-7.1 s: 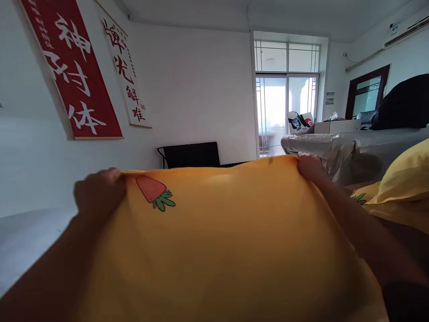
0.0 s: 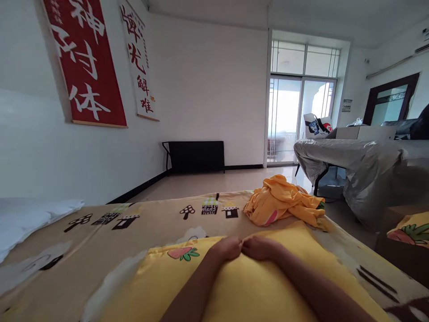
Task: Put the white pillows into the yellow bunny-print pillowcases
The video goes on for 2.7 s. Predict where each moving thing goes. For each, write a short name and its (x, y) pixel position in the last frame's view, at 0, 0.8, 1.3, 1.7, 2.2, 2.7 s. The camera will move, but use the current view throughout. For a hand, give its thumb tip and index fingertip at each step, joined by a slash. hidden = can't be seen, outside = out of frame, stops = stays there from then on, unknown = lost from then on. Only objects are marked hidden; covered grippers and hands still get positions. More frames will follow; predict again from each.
pillow in yellow carrot-print pillowcase: (245, 288) (241, 276) (247, 286) (260, 296) (253, 298) outside
right hand: (244, 245)/(245, 249) (297, 234)/(292, 230) (300, 235)/(292, 230) (246, 262)/(240, 252) (249, 274)/(242, 260) (252, 280)/(246, 261)

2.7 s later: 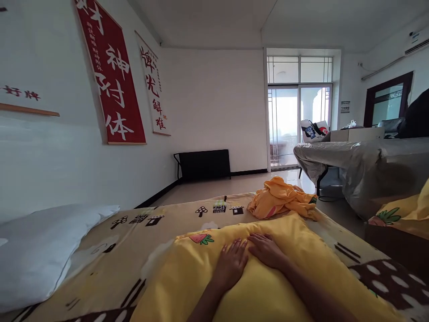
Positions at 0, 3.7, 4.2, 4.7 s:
pillow in yellow carrot-print pillowcase: (255, 279) (255, 294) (255, 292) (252, 292)
left hand: (245, 257)/(247, 244) outside/(263, 289) unknown
right hand: (251, 248)/(247, 239) outside/(262, 280) outside/(330, 290) (323, 267)/(313, 256)

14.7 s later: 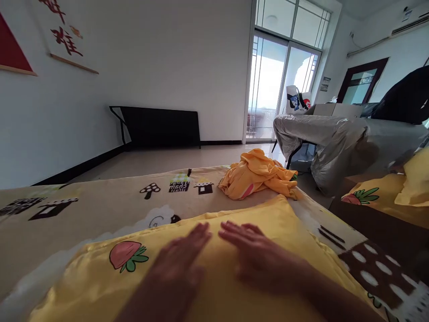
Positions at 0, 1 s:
pillow in yellow carrot-print pillowcase: (211, 282) (213, 303)
left hand: (194, 260)/(207, 232) (86, 275)/(97, 260)
right hand: (233, 273)/(219, 232) (302, 225)/(297, 222)

